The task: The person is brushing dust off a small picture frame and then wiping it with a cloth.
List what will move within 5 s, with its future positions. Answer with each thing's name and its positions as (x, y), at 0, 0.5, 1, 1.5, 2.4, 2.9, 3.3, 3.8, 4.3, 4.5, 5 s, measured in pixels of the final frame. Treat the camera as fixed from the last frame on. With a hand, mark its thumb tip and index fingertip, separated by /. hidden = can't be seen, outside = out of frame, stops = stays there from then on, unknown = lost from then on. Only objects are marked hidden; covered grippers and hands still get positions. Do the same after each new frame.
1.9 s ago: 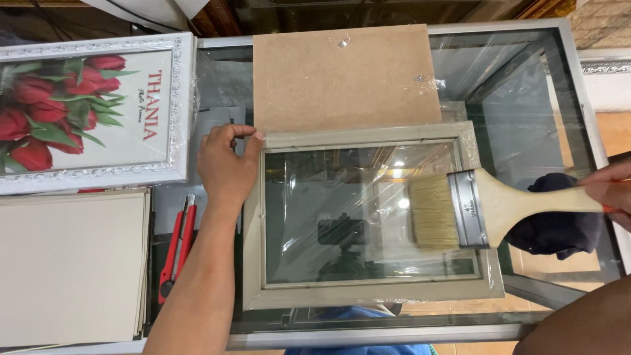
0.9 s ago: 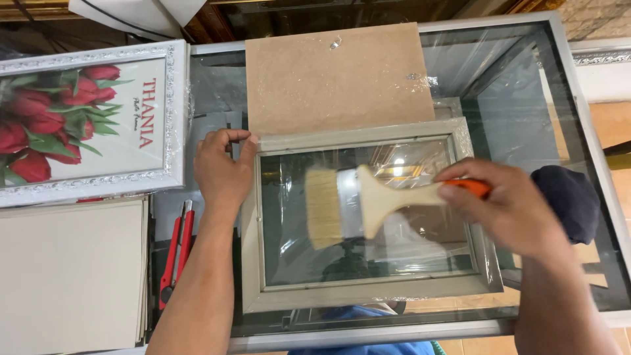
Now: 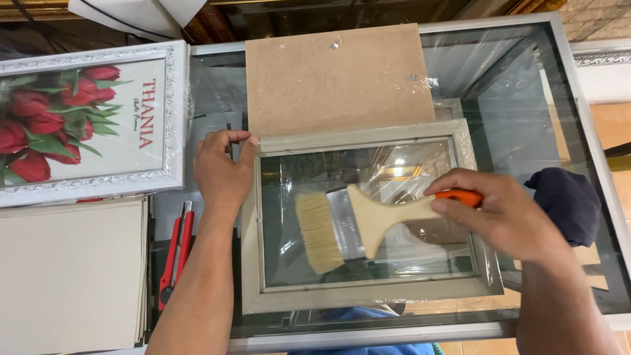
wide paintbrush with orange-tipped handle: (377, 218) (402, 205) (477, 191) (381, 219) (403, 216) (376, 213) (451, 196) (401, 218) (366, 213) (385, 233) (409, 213)
right hand: (440, 207)/(430, 201) (467, 194)/(459, 187) (559, 175)/(547, 170) (446, 205)/(433, 203) (467, 202)/(457, 197) (439, 203)/(433, 198) (528, 180)/(515, 177) (467, 203)/(453, 196) (426, 209)/(418, 201) (447, 217)/(432, 213) (474, 201)/(463, 192)

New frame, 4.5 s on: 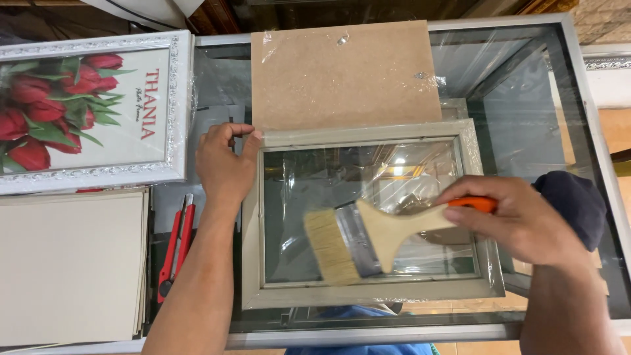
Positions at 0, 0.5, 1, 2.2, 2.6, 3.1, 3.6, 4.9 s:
wide paintbrush with orange-tipped handle: (388, 231) (413, 211) (496, 188) (423, 193) (412, 175) (489, 165) (367, 222) (503, 178)
right hand: (452, 216)/(436, 211) (479, 200)/(468, 191) (583, 181)/(573, 175) (489, 183)/(482, 176) (477, 180)/(471, 169) (566, 165)/(558, 158) (433, 215)/(423, 209) (606, 170)/(592, 142)

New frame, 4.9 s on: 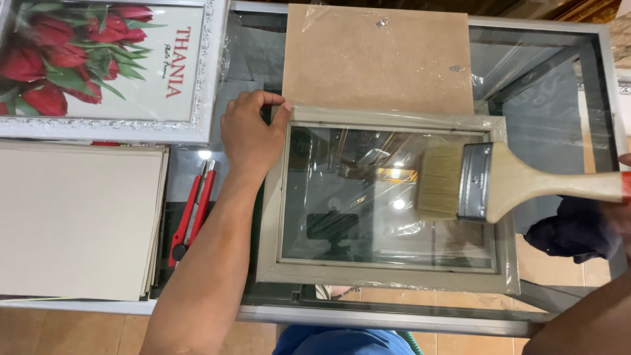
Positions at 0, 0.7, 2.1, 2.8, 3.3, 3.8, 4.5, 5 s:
wide paintbrush with orange-tipped handle: (519, 182) (552, 170) (514, 159) (507, 182) (463, 151) (363, 205) (319, 67) (330, 158)
left hand: (287, 109)/(280, 109) (283, 111)/(277, 110) (288, 113)/(282, 111) (288, 113)/(282, 113) (285, 109)/(280, 110) (287, 110)/(280, 110) (254, 106)/(260, 97) (276, 106)/(272, 106)
right hand: (624, 184)/(612, 157) (580, 204)/(582, 174) (514, 187)/(527, 165) (529, 210)/(537, 184) (460, 161)/(459, 134) (386, 210)/(356, 199) (324, 99)/(302, 75) (344, 163)/(327, 137)

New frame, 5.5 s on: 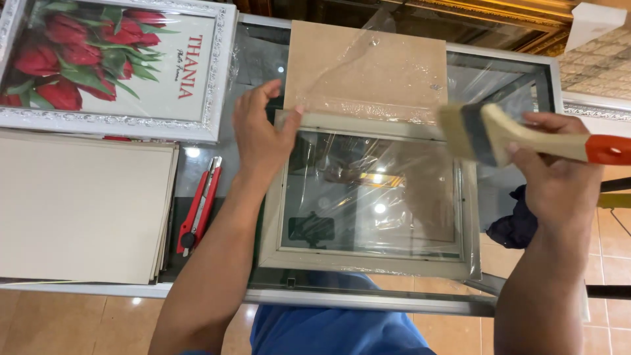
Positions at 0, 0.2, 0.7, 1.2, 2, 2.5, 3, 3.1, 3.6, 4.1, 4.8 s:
wide paintbrush with orange-tipped handle: (521, 140) (425, 194) (419, 209) (471, 156) (433, 101) (383, 94) (354, 79) (350, 89) (307, 97) (443, 143) (378, 203)
left hand: (302, 112)/(282, 87) (383, 206)/(372, 141) (411, 235)/(420, 205) (459, 182)/(472, 151) (427, 130)/(421, 108) (386, 123)/(378, 102) (351, 107)/(348, 91) (348, 116)/(339, 97) (330, 111)/(320, 77) (443, 146)/(442, 130) (393, 209)/(388, 199)
right hand: (512, 150)/(527, 122) (437, 209)/(433, 193) (512, 130)/(472, 128) (501, 130)/(473, 126) (499, 133)/(470, 122) (494, 131)/(470, 124) (496, 131)/(475, 125) (497, 131)/(476, 124) (495, 129)/(473, 123) (511, 131)/(477, 121) (493, 129)/(472, 123)

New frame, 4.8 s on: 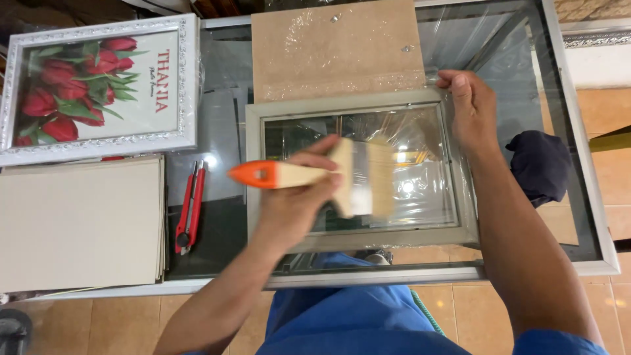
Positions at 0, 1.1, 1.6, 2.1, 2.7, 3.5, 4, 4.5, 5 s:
wide paintbrush with orange-tipped handle: (323, 177) (281, 62) (379, 206) (416, 242) (446, 183) (359, 98) (253, 130) (268, 171) (383, 232)
left hand: (339, 181)/(334, 171) (289, 84)/(293, 68) (380, 216)/(379, 211) (423, 247)/(422, 240) (447, 182)/(456, 168) (369, 100)/(365, 78) (264, 141)/(247, 119) (252, 105)/(253, 99) (262, 105)/(259, 106)
right hand: (460, 77)/(440, 75) (461, 78)/(444, 77) (459, 78)/(442, 77) (459, 78)/(443, 76) (497, 68)/(451, 67) (495, 68)/(455, 62) (329, 152)/(327, 89) (281, 178)/(271, 166) (362, 241)/(357, 204)

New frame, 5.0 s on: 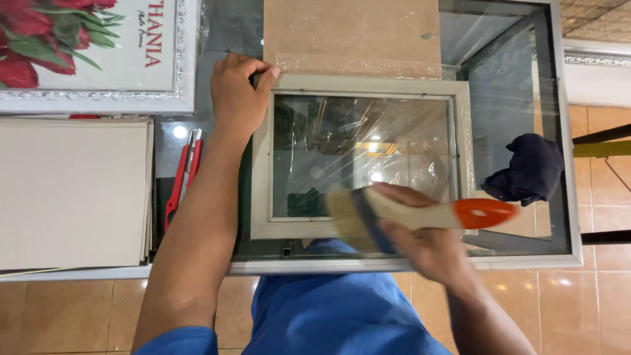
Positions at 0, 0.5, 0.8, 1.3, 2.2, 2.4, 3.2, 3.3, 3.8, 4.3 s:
wide paintbrush with orange-tipped handle: (409, 217) (347, 173) (493, 150) (370, 68) (553, 76) (466, 77) (342, 49) (363, 59) (393, 87) (306, 244)
left hand: (275, 70)/(270, 71) (275, 68)/(268, 72) (275, 70)/(266, 75) (265, 66)/(258, 55) (272, 66)/(265, 71) (265, 62)/(262, 66) (256, 62)/(256, 56) (263, 63)/(257, 56) (240, 60)/(246, 51) (236, 54)/(235, 43)
right hand: (386, 225)/(382, 187) (324, 177)/(326, 137) (468, 157)/(470, 125) (358, 73)/(362, 37) (524, 78)/(532, 50) (446, 88)/(456, 66) (324, 66)/(328, 20) (350, 68)/(354, 27) (379, 90)/(375, 59) (308, 246)/(269, 229)

